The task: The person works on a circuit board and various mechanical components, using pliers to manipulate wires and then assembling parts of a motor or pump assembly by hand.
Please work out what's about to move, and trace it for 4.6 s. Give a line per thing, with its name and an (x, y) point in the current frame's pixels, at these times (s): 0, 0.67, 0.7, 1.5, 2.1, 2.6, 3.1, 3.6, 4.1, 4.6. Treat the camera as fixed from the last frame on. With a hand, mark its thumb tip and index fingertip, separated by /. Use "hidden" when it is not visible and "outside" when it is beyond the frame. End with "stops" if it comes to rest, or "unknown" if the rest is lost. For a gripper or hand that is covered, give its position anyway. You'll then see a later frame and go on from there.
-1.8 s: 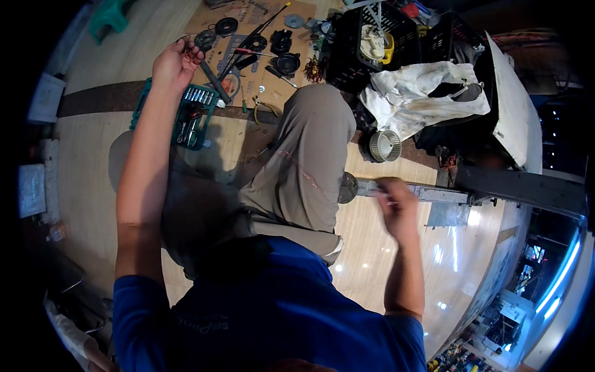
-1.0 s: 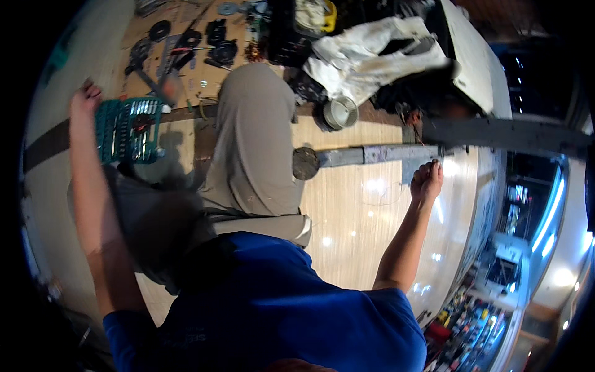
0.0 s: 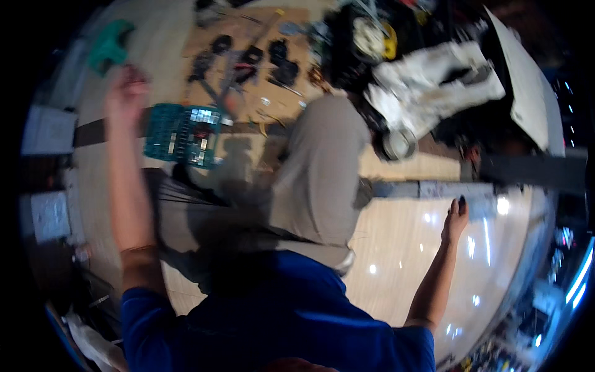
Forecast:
thin copper wire: (133, 82) (181, 95) (181, 94) (200, 106) (191, 100) (179, 91) (209, 106) (188, 99) (181, 97) (211, 106)
left hand: (120, 77)/(125, 72) (166, 88)/(177, 76) (166, 88)/(177, 74) (191, 105)/(202, 109) (186, 95)/(198, 84) (164, 87)/(179, 78) (207, 112)/(213, 117) (180, 92)/(191, 83) (170, 90)/(185, 85) (209, 106)/(211, 117)
right hand: (455, 205)/(460, 202) (199, 119)/(192, 122) (198, 118)/(193, 121) (215, 97)/(220, 106) (203, 103)/(203, 116) (203, 118)/(204, 128) (211, 96)/(216, 106) (201, 107)/(197, 117) (208, 120)/(213, 128) (217, 101)/(223, 107)

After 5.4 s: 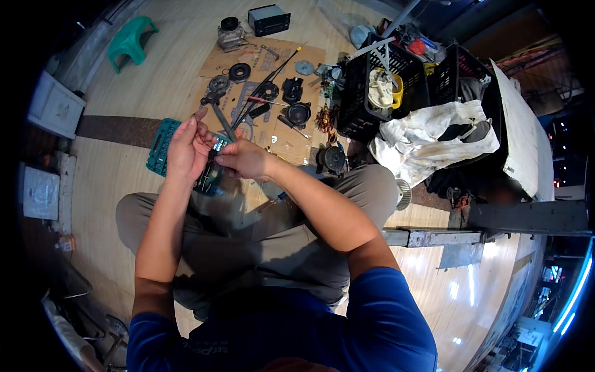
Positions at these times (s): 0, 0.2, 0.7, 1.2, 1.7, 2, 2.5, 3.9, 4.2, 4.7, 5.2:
thin copper wire: (204, 126) (214, 133) (230, 146) (216, 140) (203, 127) (226, 148) (219, 143) (176, 123) (166, 120) (201, 161) (213, 146)
left hand: (194, 119)/(207, 111) (202, 129)/(217, 131) (230, 152)/(228, 159) (213, 126)/(223, 123) (192, 121)/(203, 124) (219, 150)/(223, 161) (215, 133)/(224, 138) (161, 114)/(166, 113) (157, 113)/(161, 112) (190, 157)/(193, 170) (209, 146)/(208, 155)
right hand: (217, 159)/(219, 169) (228, 162)/(236, 170) (234, 143)/(239, 148) (218, 155)/(216, 164) (226, 159)/(233, 167) (235, 152)/(242, 158) (222, 147)/(223, 157) (245, 136)/(231, 152) (246, 172)/(245, 187) (258, 144)/(263, 141) (245, 137)/(250, 139)

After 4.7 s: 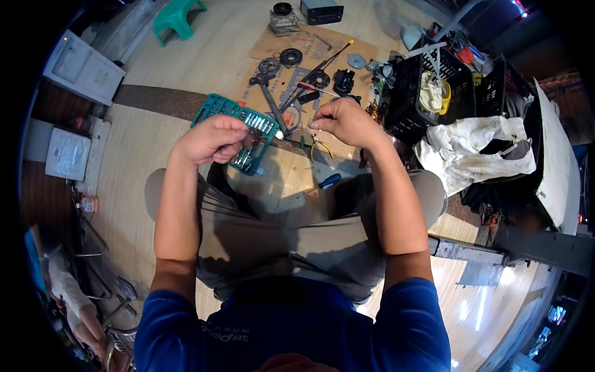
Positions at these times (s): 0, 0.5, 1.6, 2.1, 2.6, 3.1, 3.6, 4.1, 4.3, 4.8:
thin copper wire: (253, 135) (266, 122) (266, 121) (269, 124) (279, 128) (242, 102) (215, 96) (266, 136) (268, 126) (255, 103)
left hand: (243, 129)/(244, 142) (260, 122)/(258, 132) (252, 114)/(266, 122) (260, 120)/(266, 132) (277, 134)/(281, 141) (236, 94)/(246, 90) (195, 89)/(209, 87) (260, 139)/(257, 145) (266, 124)/(263, 130) (245, 95)/(259, 90)
right hand: (313, 127)/(319, 124) (302, 118)/(306, 120) (288, 141)/(285, 139) (295, 149)/(293, 144) (288, 136)/(289, 135) (266, 150)/(265, 153) (265, 158)/(263, 161) (285, 130)/(287, 130) (278, 134)/(279, 134) (265, 145)/(262, 148)

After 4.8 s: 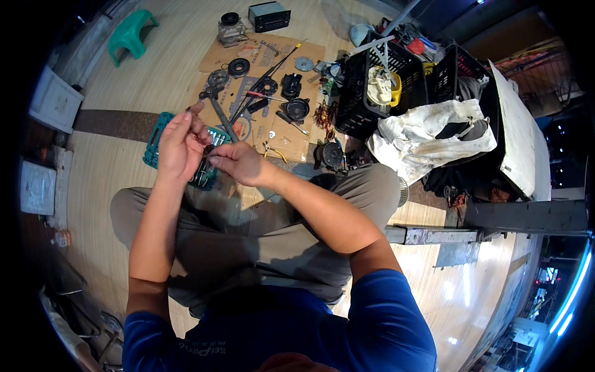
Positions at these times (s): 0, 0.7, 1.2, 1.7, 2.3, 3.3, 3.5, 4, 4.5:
thin copper wire: (199, 119) (230, 154) (209, 127) (183, 120) (233, 153) (206, 128) (219, 143) (227, 130) (209, 121)
left hand: (188, 112)/(202, 105) (229, 163)/(227, 167) (209, 120)/(218, 111) (169, 113)/(185, 111) (234, 163)/(229, 166) (182, 113)/(199, 117) (204, 138)/(213, 152) (224, 136)/(224, 139) (191, 110)/(208, 108)
right hand: (213, 159)/(211, 162) (235, 154)/(234, 149) (221, 147)/(219, 160) (221, 165)/(220, 163) (238, 153)/(240, 150) (226, 155)/(226, 161) (228, 154)/(231, 156) (233, 134)/(233, 138) (218, 152)/(212, 156)

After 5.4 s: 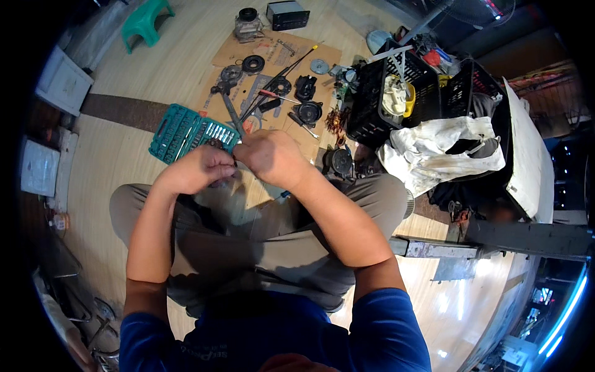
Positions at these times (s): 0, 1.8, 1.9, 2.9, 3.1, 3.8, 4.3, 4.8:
thin copper wire: (234, 163) (231, 128) (232, 129) (224, 130) (225, 132) (228, 128) (220, 142) (214, 144)
left hand: (234, 172)/(229, 178) (218, 127)/(229, 133) (218, 129)/(231, 136) (227, 140)/(231, 144) (228, 141)/(232, 146) (224, 124)/(227, 129) (214, 138)/(224, 140) (207, 130)/(216, 131)
right hand: (246, 161)/(248, 157) (220, 158)/(234, 126) (218, 162)/(229, 130) (219, 155)/(225, 136) (218, 155)/(225, 136) (226, 151)/(232, 135) (218, 160)/(223, 149) (212, 158)/(220, 143)

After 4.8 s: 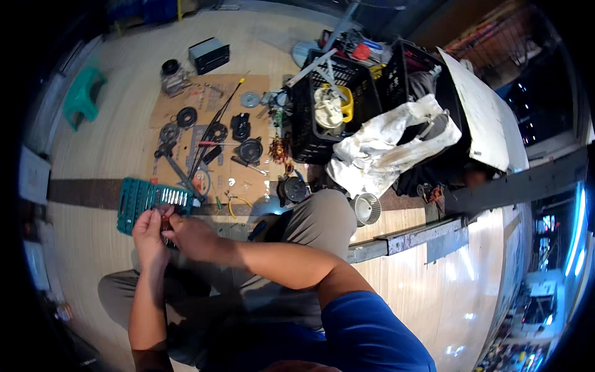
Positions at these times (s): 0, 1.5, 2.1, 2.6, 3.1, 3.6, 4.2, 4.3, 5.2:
thin copper wire: (165, 221) (158, 212) (156, 216) (158, 217) (156, 223) (156, 221) (149, 214) (147, 222) (151, 218)
left hand: (155, 210)/(163, 208) (153, 208)/(162, 208) (144, 208)/(157, 209) (146, 206)/(159, 206) (140, 208)/(155, 210) (142, 206)/(154, 215) (137, 211)/(156, 205) (135, 218)/(155, 214) (141, 207)/(152, 210)
right hand: (167, 235)/(170, 217) (168, 235)/(167, 223) (165, 237)/(172, 234) (166, 234)/(176, 234) (164, 241)/(167, 236) (162, 240)/(166, 237) (164, 240)/(178, 252) (167, 247)/(181, 260) (165, 235)/(176, 248)

